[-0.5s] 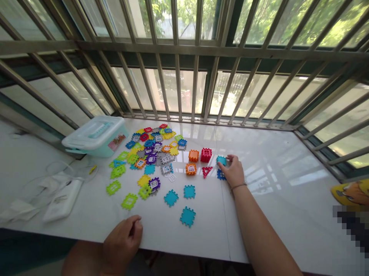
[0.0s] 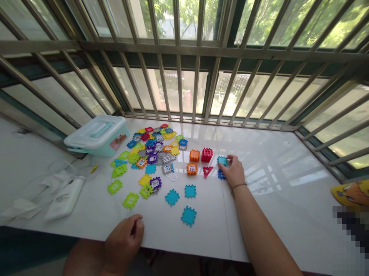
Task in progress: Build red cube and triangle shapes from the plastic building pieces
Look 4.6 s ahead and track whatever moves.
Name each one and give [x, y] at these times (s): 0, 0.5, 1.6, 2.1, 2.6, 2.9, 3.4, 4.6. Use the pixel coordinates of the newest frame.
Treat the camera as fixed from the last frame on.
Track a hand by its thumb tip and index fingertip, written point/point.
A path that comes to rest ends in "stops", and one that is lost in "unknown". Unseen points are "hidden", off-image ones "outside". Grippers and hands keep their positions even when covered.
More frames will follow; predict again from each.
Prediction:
teal solid square piece: [189, 215] [189, 215] [189, 215] [190, 215] [191, 191] stops
right hand: [220, 163]/[227, 157] [220, 163]/[227, 157] [224, 167]/[228, 161] [192, 226]/[190, 210] [195, 199]/[194, 186] [194, 198]/[193, 184] [195, 198]/[193, 183] [194, 201]/[193, 187]

